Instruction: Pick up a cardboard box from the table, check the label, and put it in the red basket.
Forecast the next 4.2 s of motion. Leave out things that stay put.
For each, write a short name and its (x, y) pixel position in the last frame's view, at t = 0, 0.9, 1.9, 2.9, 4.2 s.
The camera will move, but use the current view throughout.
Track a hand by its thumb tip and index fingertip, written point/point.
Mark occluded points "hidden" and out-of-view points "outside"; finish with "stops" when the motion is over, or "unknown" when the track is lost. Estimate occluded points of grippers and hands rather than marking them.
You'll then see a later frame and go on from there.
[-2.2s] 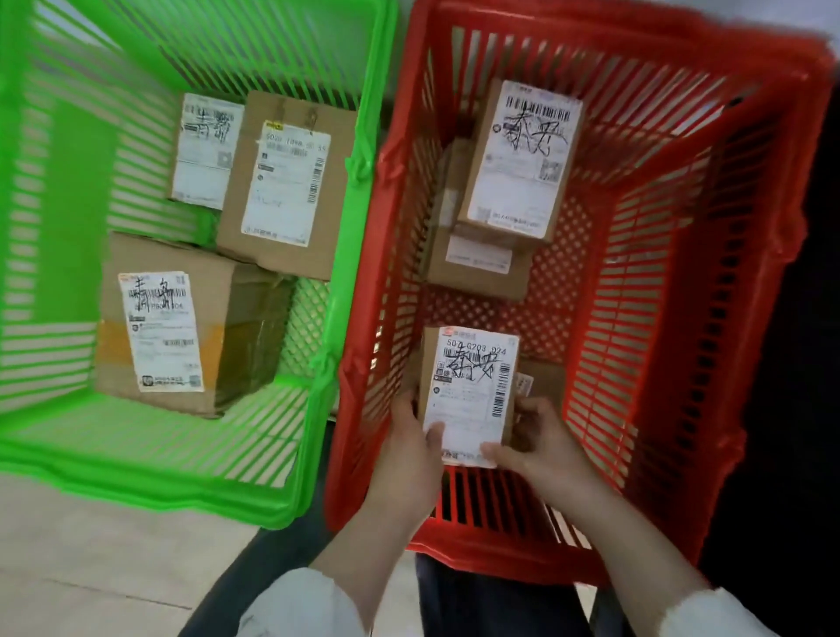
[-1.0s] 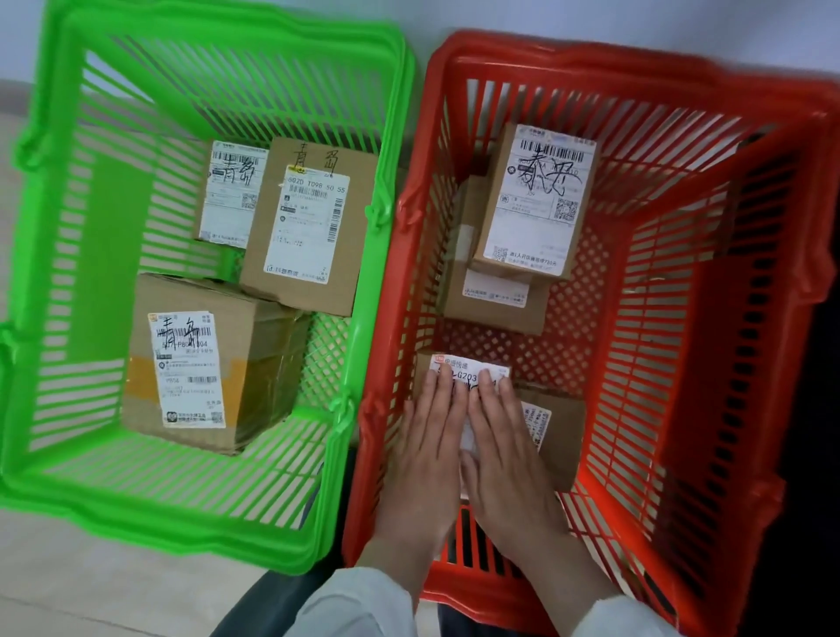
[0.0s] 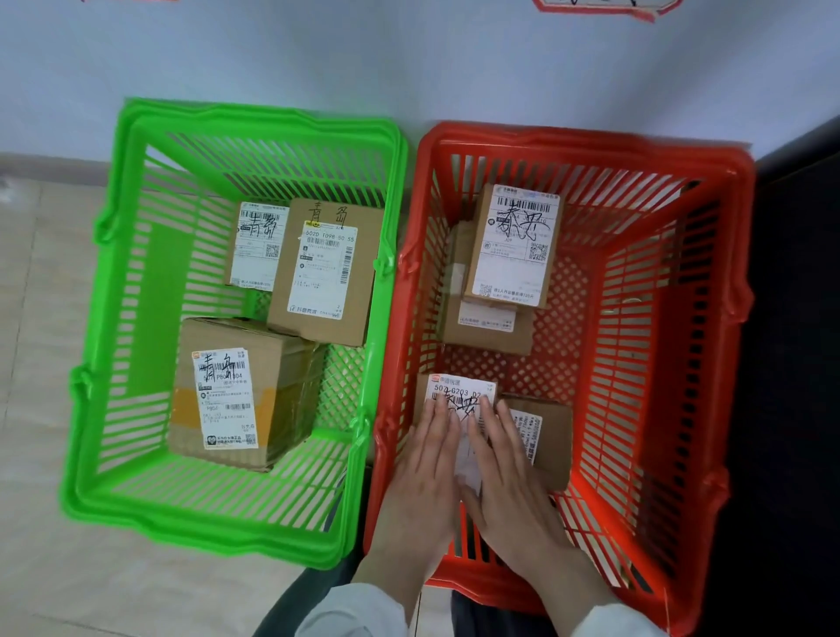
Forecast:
left hand: (448, 475)/(448, 411) outside/(490, 576) unknown
right hand: (462, 465)/(472, 410) outside/(712, 635) unknown

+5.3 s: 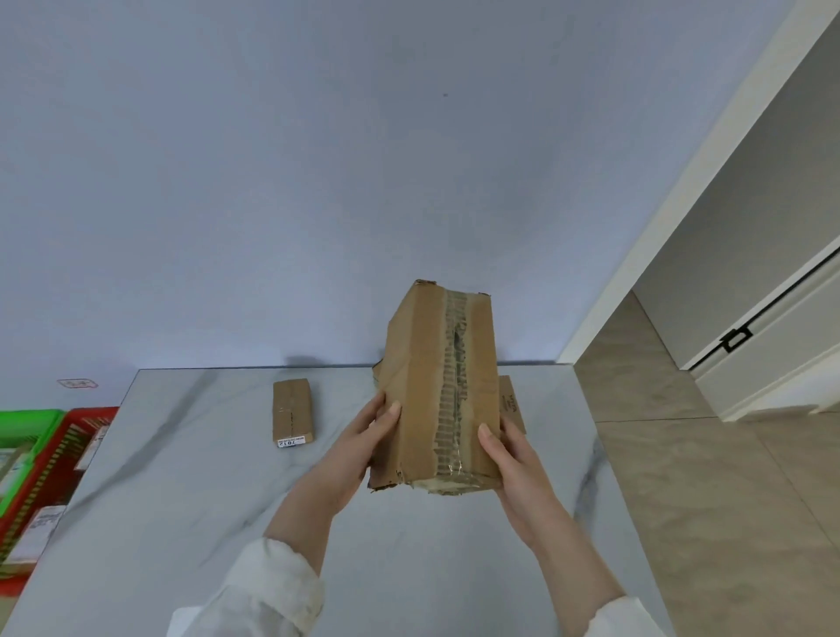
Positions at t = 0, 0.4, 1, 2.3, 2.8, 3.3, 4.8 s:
long large cardboard box: (437, 390) (437, 370) (441, 373) (401, 419) (178, 555) outside (9, 470)
left hand: (401, 406)/(390, 389) (404, 404)/(426, 406) (437, 407)/(402, 374) (377, 447)/(359, 413) (105, 626)/(128, 578) outside outside
right hand: (477, 428)/(469, 406) (493, 394)/(481, 377) (446, 406)/(469, 374) (428, 458)/(429, 419) (202, 579)/(218, 530) outside outside/(30, 464)

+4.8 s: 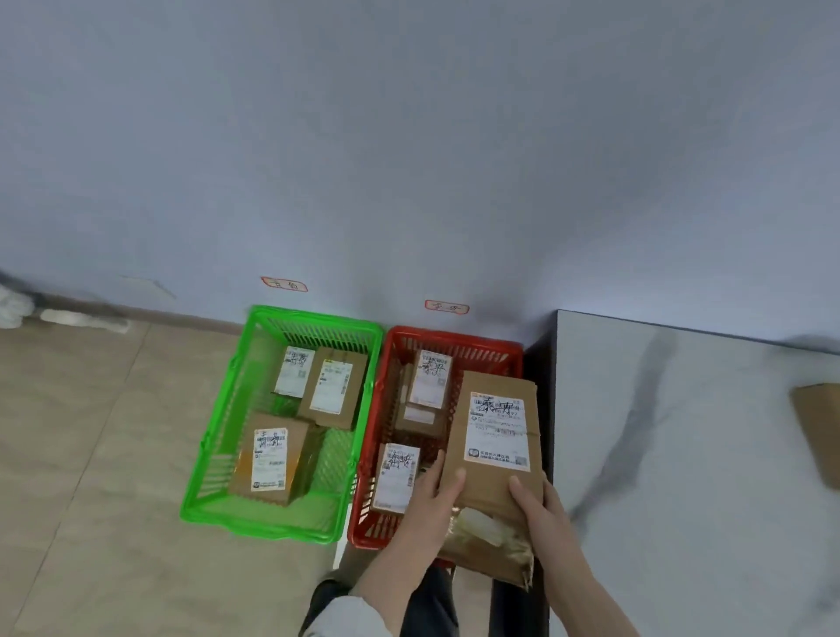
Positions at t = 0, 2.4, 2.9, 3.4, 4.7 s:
long large cardboard box: (492, 466) (466, 410) stops
left hand: (466, 467)/(451, 444) (479, 389)/(480, 366) (467, 401)/(472, 386) (469, 508)/(474, 493) outside
right hand: (507, 473)/(523, 464) (466, 420)/(484, 402) (478, 424)/(490, 411) (524, 514)/(512, 500) unknown

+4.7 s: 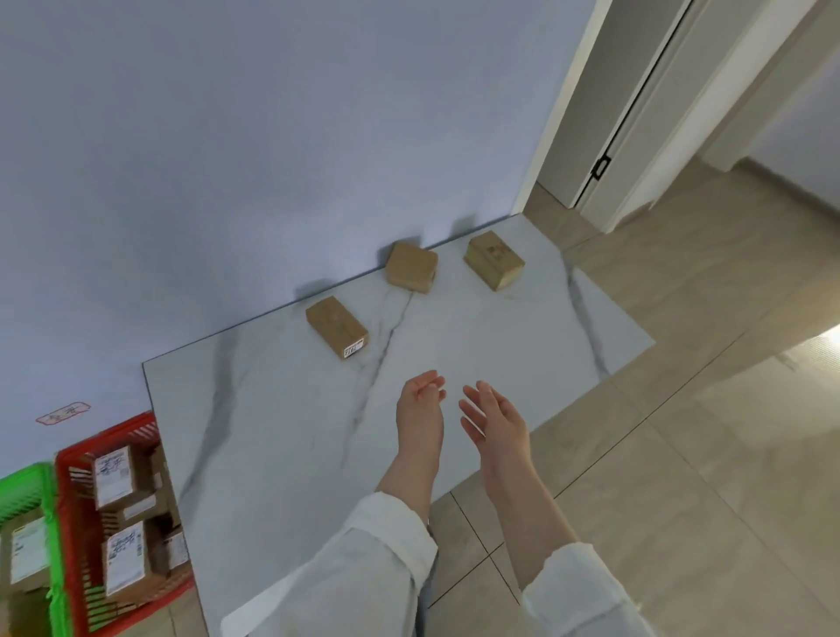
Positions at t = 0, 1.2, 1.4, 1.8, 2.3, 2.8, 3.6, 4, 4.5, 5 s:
MYFA printed cardboard box: (493, 260) (493, 260) (493, 260) (498, 250) (492, 232) (484, 259) (499, 233) (491, 224) (501, 217) (503, 219)
left hand: (431, 391)/(440, 375) (501, 254)/(479, 266) (498, 260)/(484, 266) (501, 257)/(500, 253) (495, 233)/(483, 240) (477, 262)/(469, 261) (499, 238)/(490, 222) (501, 217)/(460, 228) (512, 203)/(465, 220) (506, 212)/(467, 221)
right hand: (481, 387)/(473, 386) (526, 253)/(531, 258) (510, 260)/(511, 263) (512, 258)/(515, 250) (512, 249)/(516, 225) (508, 269)/(502, 253) (527, 242)/(507, 233) (520, 226)/(502, 218) (528, 219)/(509, 212) (539, 216)/(514, 215)

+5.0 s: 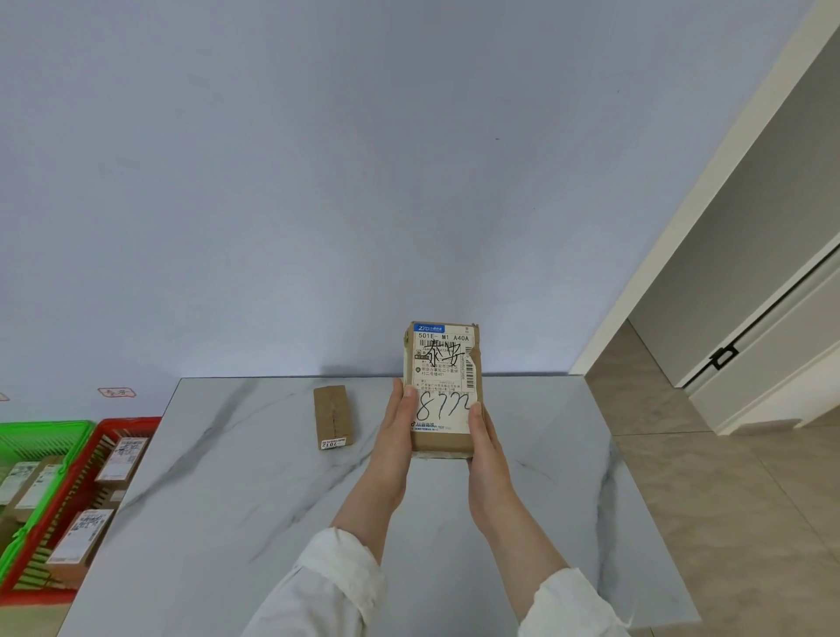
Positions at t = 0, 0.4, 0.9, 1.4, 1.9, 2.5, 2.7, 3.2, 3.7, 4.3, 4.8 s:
MYFA printed cardboard box: (442, 389) (435, 413) (355, 520) outside outside outside outside (143, 458) (161, 456) stops
left hand: (420, 386)/(415, 375) (414, 408)/(407, 402) (323, 519)/(325, 510) outside outside outside outside (124, 475)/(128, 462) (147, 474)/(143, 455) (166, 449)/(171, 437) (153, 442)/(164, 432)
right hand: (466, 402)/(455, 388) (459, 428)/(447, 414) (379, 526)/(367, 513) outside outside outside outside (145, 472)/(153, 466) (161, 469)/(183, 465) (162, 450)/(184, 438) (160, 450)/(179, 436)

